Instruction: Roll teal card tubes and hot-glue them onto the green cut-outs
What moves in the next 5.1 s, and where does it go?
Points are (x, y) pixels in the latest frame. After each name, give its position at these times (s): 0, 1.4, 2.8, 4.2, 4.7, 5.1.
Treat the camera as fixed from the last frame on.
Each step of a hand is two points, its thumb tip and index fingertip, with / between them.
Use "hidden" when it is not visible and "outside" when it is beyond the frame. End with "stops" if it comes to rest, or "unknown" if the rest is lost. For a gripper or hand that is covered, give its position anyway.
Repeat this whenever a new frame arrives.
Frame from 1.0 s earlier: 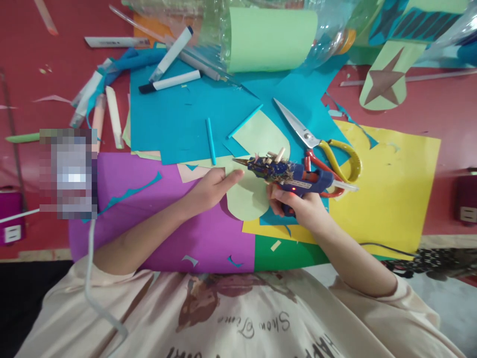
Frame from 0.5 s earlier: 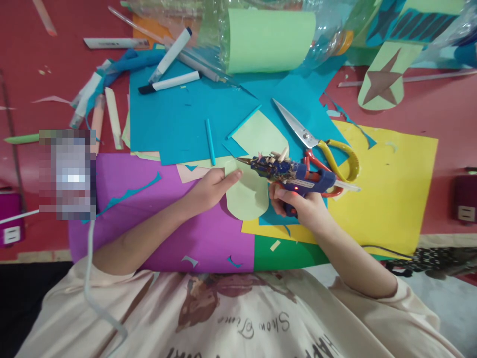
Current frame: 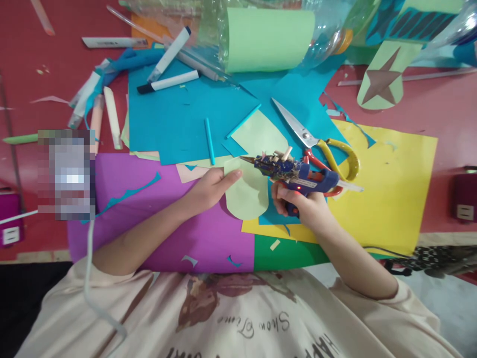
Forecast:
dark blue hot glue gun: (298, 177) (310, 175) (322, 175) (409, 158) stops
light green rounded cut-out: (247, 190) (246, 187) (246, 186) (248, 186) (247, 193) (255, 179)
left hand: (247, 171)/(236, 191) (245, 171)/(234, 190) (249, 170)/(247, 184) (248, 169)/(248, 180) (249, 174)/(247, 187) (215, 151)/(203, 153)
right hand: (275, 190)/(280, 200) (286, 188)/(289, 197) (295, 189)/(296, 196) unknown

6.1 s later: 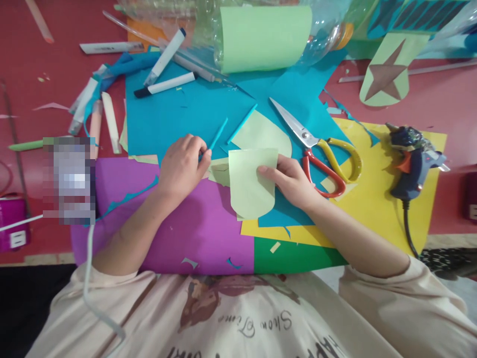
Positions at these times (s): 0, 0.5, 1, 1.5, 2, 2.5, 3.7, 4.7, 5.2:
light green rounded cut-out: (253, 183) (251, 185) (246, 195) (244, 201) (244, 203) (244, 203) (239, 205) stops
teal card tube: (216, 137) (224, 144) (227, 150) (238, 171) (239, 172) (239, 173) (243, 183) stops
left hand: (209, 152)/(205, 158) (212, 145)/(205, 144) (216, 157)/(215, 155) (230, 174)/(232, 174) (232, 175)/(233, 173) (232, 177)/(235, 174) (241, 189)/(239, 172) (242, 195)/(243, 172) (239, 192)/(243, 173)
right hand: (257, 167)/(252, 171) (255, 169)/(252, 175) (249, 181)/(249, 186) (245, 187)/(243, 191) (245, 187)/(245, 191) (244, 188)/(246, 192) (246, 187)/(249, 182) (245, 190)/(246, 186) (244, 192)/(246, 187)

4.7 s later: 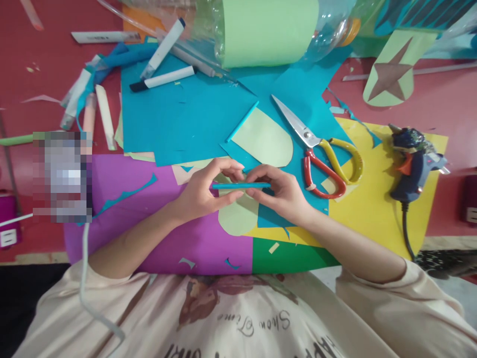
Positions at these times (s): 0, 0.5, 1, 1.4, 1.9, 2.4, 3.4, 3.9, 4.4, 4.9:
light green rounded cut-out: (238, 208) (238, 208) (240, 200) (240, 201) (241, 200) (241, 198) (239, 204) stops
teal card tube: (241, 186) (241, 186) (247, 177) (247, 177) (247, 176) (246, 172) (242, 172) stops
left hand: (242, 195)/(244, 172) (239, 192)/(243, 173) (240, 185)/(241, 173) (240, 182)/(242, 175) (239, 181)/(240, 173) (236, 176)/(239, 170) (233, 177)/(231, 176) (232, 173)/(228, 177) (232, 173)/(227, 179) (235, 175)/(231, 169)
right hand: (245, 191)/(246, 186) (244, 192)/(246, 187) (250, 182)/(254, 178) (250, 181)/(254, 178) (251, 181)/(255, 177) (256, 175)/(260, 169) (254, 172)/(250, 176) (254, 172)/(251, 177) (253, 171)/(251, 177) (256, 170)/(252, 173)

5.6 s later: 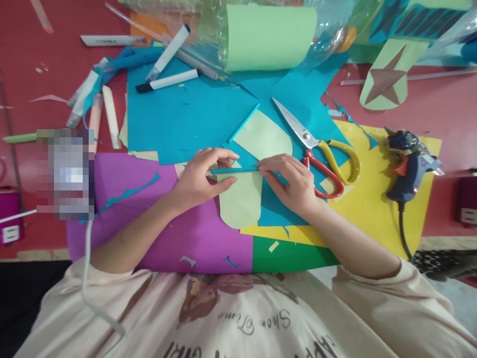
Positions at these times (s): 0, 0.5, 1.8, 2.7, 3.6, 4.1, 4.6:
teal card tube: (238, 170) (239, 176) (239, 181) (239, 178) (241, 173) (242, 170) (244, 167)
left hand: (236, 178)/(236, 162) (232, 178)/(238, 162) (243, 185)/(241, 182) (241, 183)/(249, 172) (243, 179)/(252, 168) (238, 177)/(243, 173) (215, 143)/(211, 148)
right hand: (263, 173)/(256, 176) (255, 181)/(255, 165) (251, 185)/(249, 183) (254, 179)/(246, 178) (254, 176)/(249, 175) (256, 172)/(250, 174) (259, 170)/(253, 169)

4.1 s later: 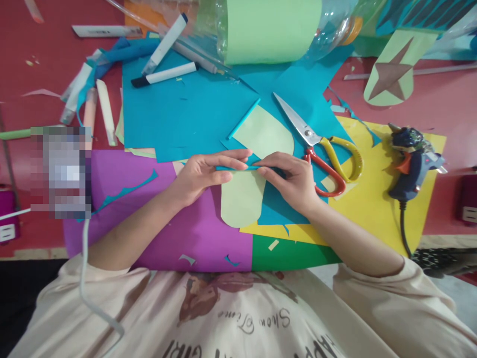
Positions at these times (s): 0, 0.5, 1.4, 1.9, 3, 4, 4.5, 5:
light green rounded cut-out: (242, 198) (242, 192) (240, 197) (238, 201) (237, 200) (244, 208) (242, 208) (243, 197)
teal card tube: (241, 168) (244, 164) (239, 173) (239, 173) (240, 173) (238, 179) (237, 178) (242, 165)
left hand: (238, 174)/(243, 170) (214, 140)/(210, 145) (209, 141)/(208, 152) (241, 180)/(230, 132) (238, 181)/(231, 137) (213, 143)/(214, 153) (214, 140)/(198, 165) (211, 140)/(203, 156)
right hand: (256, 170)/(250, 171) (259, 168)/(253, 167) (255, 176)/(247, 174) (253, 179)/(244, 176) (283, 156)/(271, 171) (266, 162)/(259, 158) (250, 176)/(248, 177) (254, 164)/(250, 168)

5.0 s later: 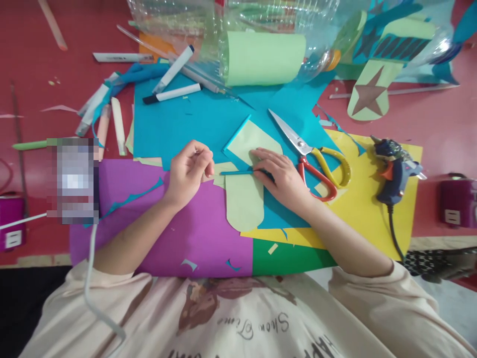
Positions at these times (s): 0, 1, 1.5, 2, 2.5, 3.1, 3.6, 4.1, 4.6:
light green rounded cut-out: (244, 202) (224, 154) (224, 145) (187, 143) (159, 143) (166, 146) stops
teal card tube: (242, 173) (223, 129) (223, 129) (186, 121) (148, 127) stops
light green cut-out with teal tube edge: (252, 142) (252, 142) (252, 142) (222, 133) (187, 132) stops
red and yellow handled scissors: (304, 148) (304, 148) (301, 141) (321, 127) (332, 132) stops
teal card sheet with cut edge: (294, 110) (294, 110) (294, 110) (294, 110) (294, 110) (280, 128) (269, 136) (256, 162) (246, 182)
left hand: (217, 151)/(208, 165) (199, 148)/(200, 169) (243, 192)/(249, 163) (230, 172)/(232, 153) (214, 153)/(211, 156) (231, 177)/(247, 155) (222, 158)/(244, 153) unknown
right hand: (254, 172)/(250, 175) (251, 139)/(246, 122) (287, 143)/(285, 132) (312, 130)/(310, 122) (260, 168)/(261, 142) (260, 173)/(258, 181) (287, 136)/(284, 126) (310, 121)/(299, 116) (269, 158)/(269, 153)

